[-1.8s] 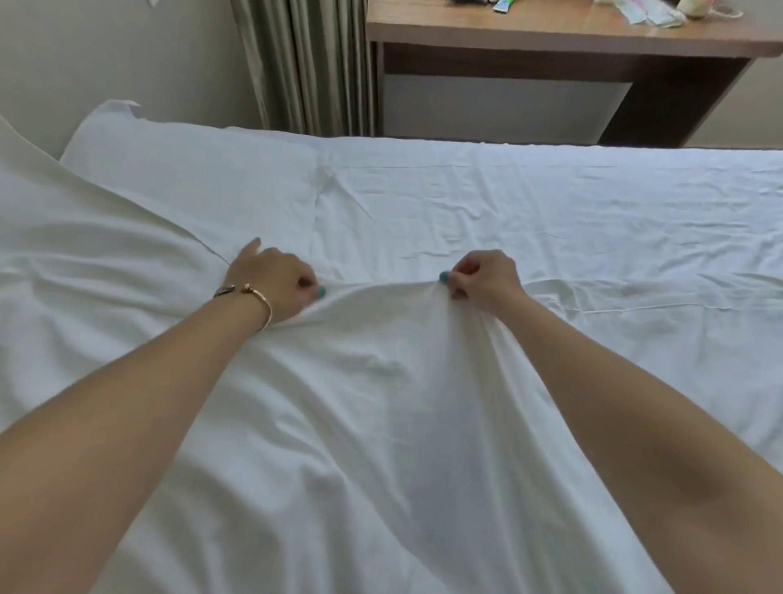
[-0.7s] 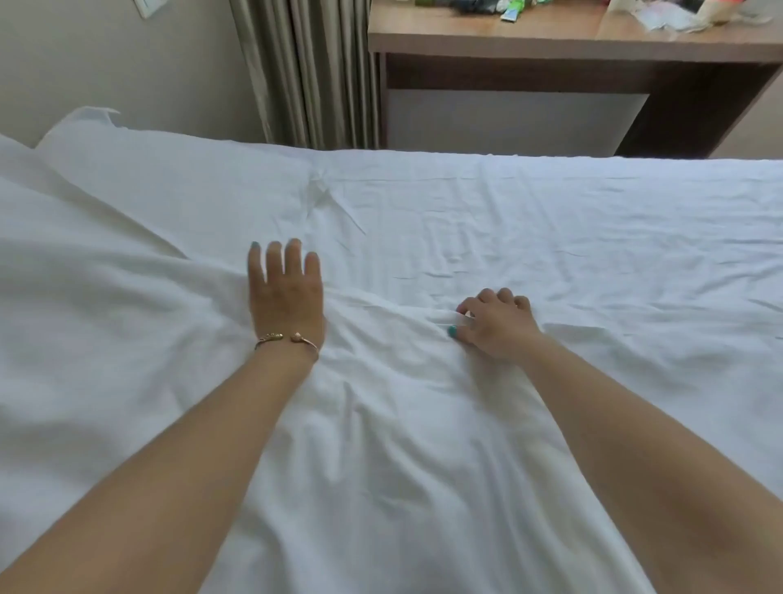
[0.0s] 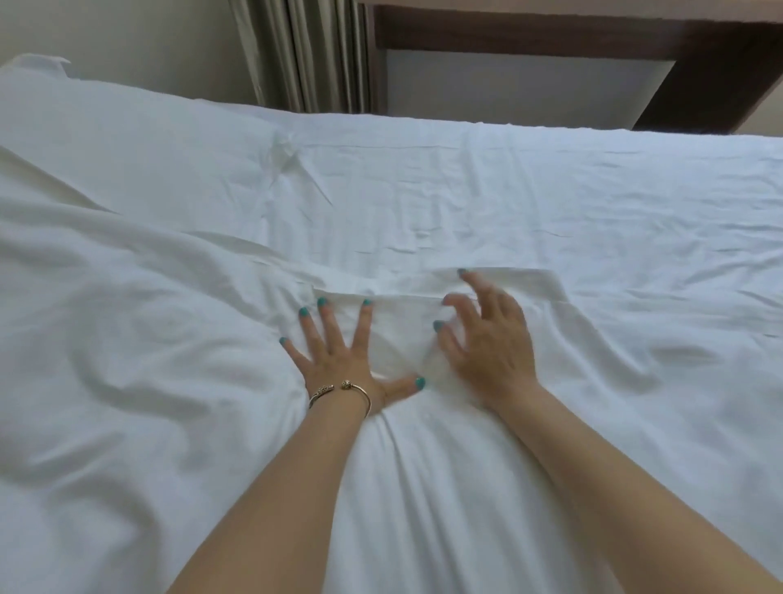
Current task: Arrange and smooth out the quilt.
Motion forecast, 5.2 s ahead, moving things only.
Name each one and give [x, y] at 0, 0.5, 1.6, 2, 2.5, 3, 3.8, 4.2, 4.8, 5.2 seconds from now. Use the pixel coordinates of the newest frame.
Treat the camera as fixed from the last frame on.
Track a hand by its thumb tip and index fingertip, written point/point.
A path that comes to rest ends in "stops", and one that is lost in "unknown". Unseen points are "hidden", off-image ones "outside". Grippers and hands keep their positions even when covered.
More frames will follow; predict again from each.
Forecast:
white quilt: [416, 459] [259, 457] [50, 403] [25, 372] outside outside hidden outside outside outside
left hand: [422, 377]/[362, 297] [141, 322]/[139, 261] outside outside outside unknown
right hand: [444, 326]/[449, 300] [397, 362]/[406, 324] [120, 194]/[143, 184] [118, 166]/[129, 172] outside outside unknown

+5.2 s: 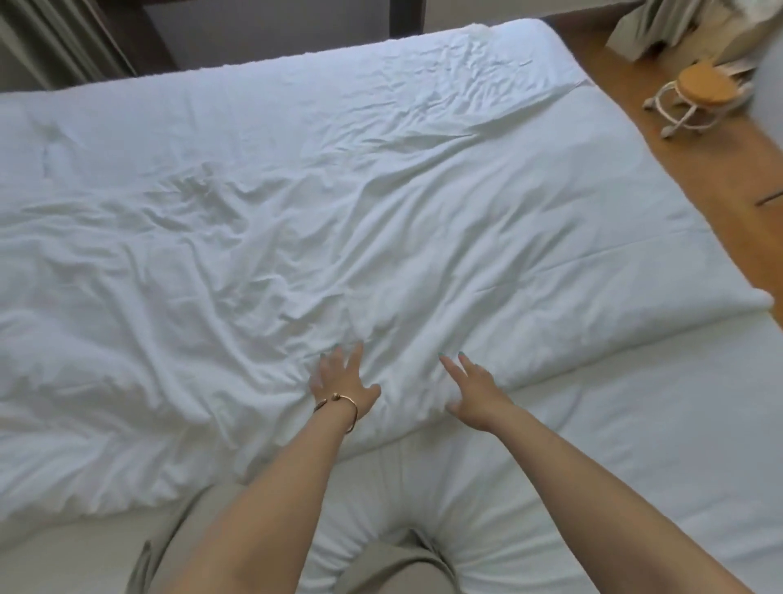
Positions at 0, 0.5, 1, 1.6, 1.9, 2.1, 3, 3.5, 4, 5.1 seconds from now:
white quilt: [343, 294] [332, 270] [360, 256] [389, 250] [439, 229] [469, 205] [447, 196] [388, 213] [403, 217] [388, 217]
left hand: [377, 383]/[358, 340] [368, 292]/[350, 251] [371, 291]/[333, 241] [375, 292]/[333, 243] [363, 270]/[327, 231] [442, 178]/[439, 153] [446, 163]/[423, 147] [436, 177]/[414, 173] [373, 169]/[363, 147] [406, 199]/[379, 187]
right hand: [448, 403]/[443, 355] [403, 304]/[407, 265] [397, 284]/[406, 225] [387, 289]/[406, 246] [434, 214]/[428, 201] [493, 158]/[490, 140] [491, 126]/[490, 115] [411, 134]/[407, 147] [415, 157]/[414, 148] [397, 144]/[400, 133]

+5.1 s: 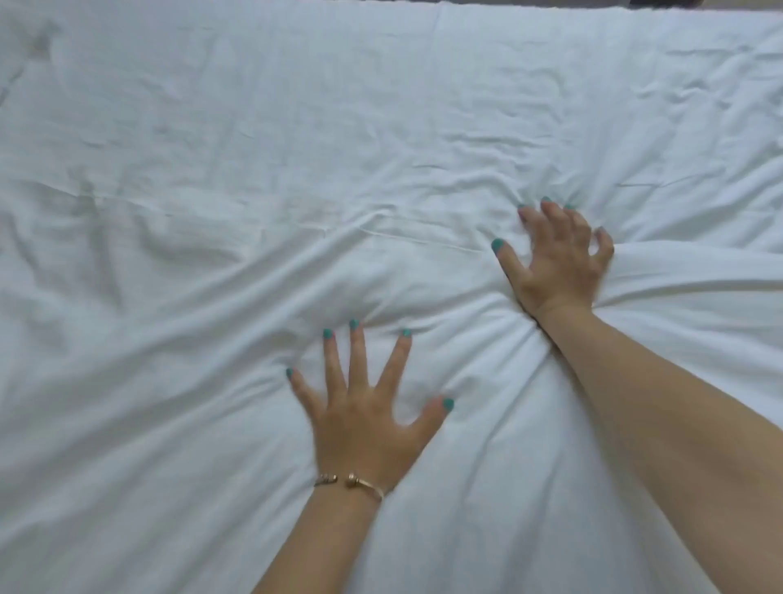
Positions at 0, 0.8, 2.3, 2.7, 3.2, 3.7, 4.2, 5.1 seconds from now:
white quilt: [391, 404] [422, 467] outside outside outside outside hidden outside
left hand: [441, 401]/[403, 337] [439, 378]/[396, 319] outside outside outside outside unknown
right hand: [502, 245]/[526, 215] [583, 415]/[609, 360] outside outside outside outside unknown

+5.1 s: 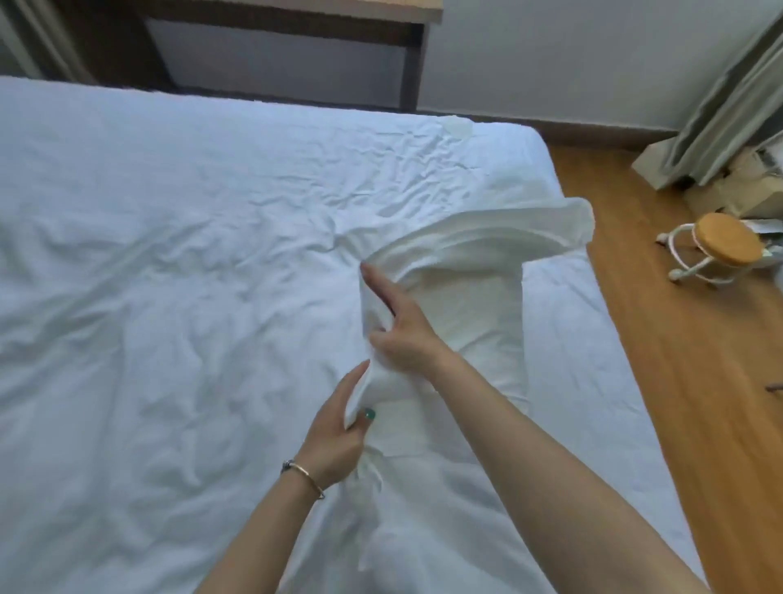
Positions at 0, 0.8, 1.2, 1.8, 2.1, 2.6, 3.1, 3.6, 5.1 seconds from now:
white quilt: [281, 404] [216, 373] [277, 362] [249, 394] [252, 361] [245, 366] [256, 379] [141, 381] [82, 426]
left hand: [367, 407]/[372, 361] [251, 389]/[229, 360] [389, 440]/[381, 384] [366, 470]/[368, 390] [342, 468]/[354, 381] [272, 347]/[236, 291] [267, 339]/[284, 280] [107, 325]/[130, 256] [40, 588]/[55, 513]
right hand: [374, 337]/[360, 276] [364, 445]/[410, 396] [371, 454]/[411, 409] [358, 475]/[425, 401] [364, 462]/[428, 399] [285, 523]/[338, 516] [310, 513]/[319, 442] [162, 519]/[156, 427] [240, 527]/[244, 467]

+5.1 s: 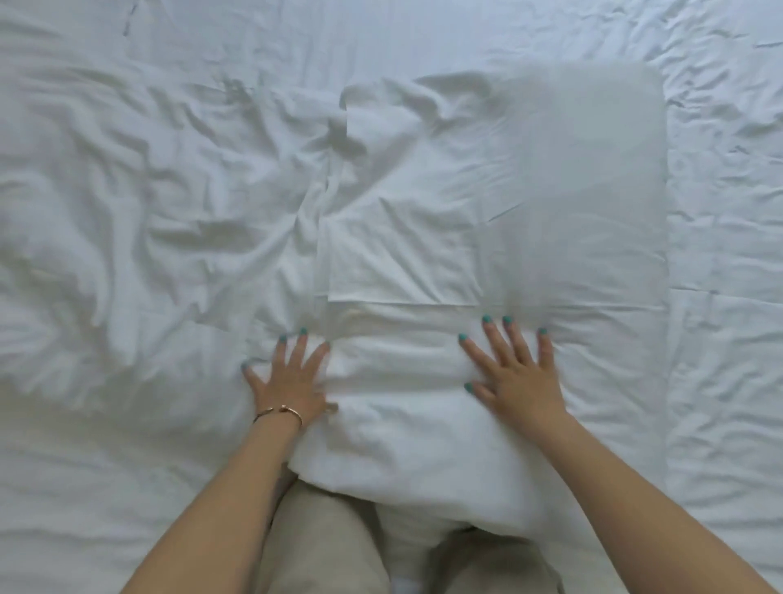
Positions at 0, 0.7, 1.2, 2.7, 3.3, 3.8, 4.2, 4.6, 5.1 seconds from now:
white quilt: [343, 282] [324, 270] [365, 222] [391, 246] [382, 297] [282, 258] [87, 236] outside outside
left hand: [321, 394]/[323, 344] [374, 247]/[376, 235] [413, 177]/[423, 144] [421, 209]/[419, 181] [430, 385]/[427, 342] [292, 403]/[291, 355] [69, 310]/[51, 272] outside outside
right hand: [473, 386]/[469, 340] [411, 261]/[420, 224] [410, 221]/[429, 193] [444, 221]/[444, 200] [511, 391]/[530, 356] [364, 409]/[355, 376] [155, 300]/[171, 268] outside outside

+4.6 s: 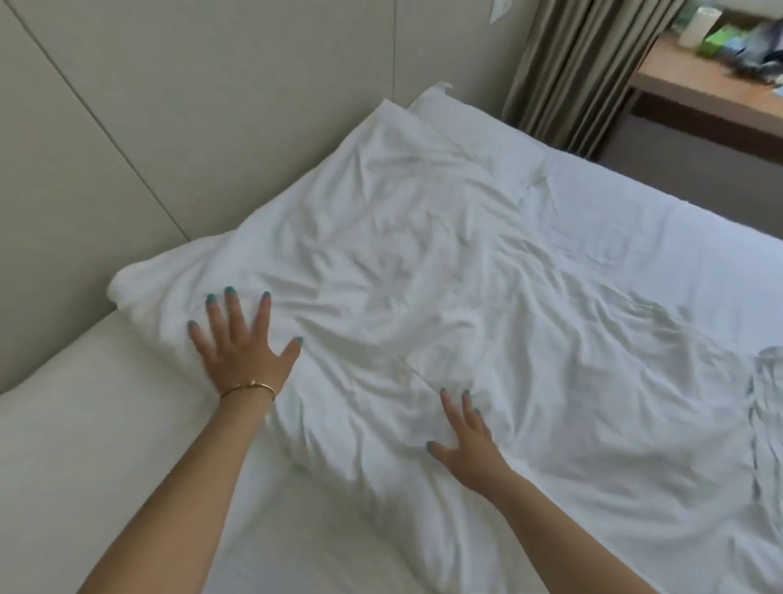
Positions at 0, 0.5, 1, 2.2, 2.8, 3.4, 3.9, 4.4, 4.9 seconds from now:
white quilt: [453, 355] [427, 306] [560, 367] outside [725, 535] [756, 552] outside outside outside
left hand: [301, 342]/[263, 299] [226, 295]/[171, 273] [482, 373]/[506, 325] [740, 551]/[727, 475] [643, 502]/[605, 425] outside/[651, 522] outside outside outside
right hand: [427, 441]/[443, 388] [306, 343]/[303, 282] [502, 276]/[505, 251] outside [644, 471]/[667, 441] outside/[705, 564] outside outside outside

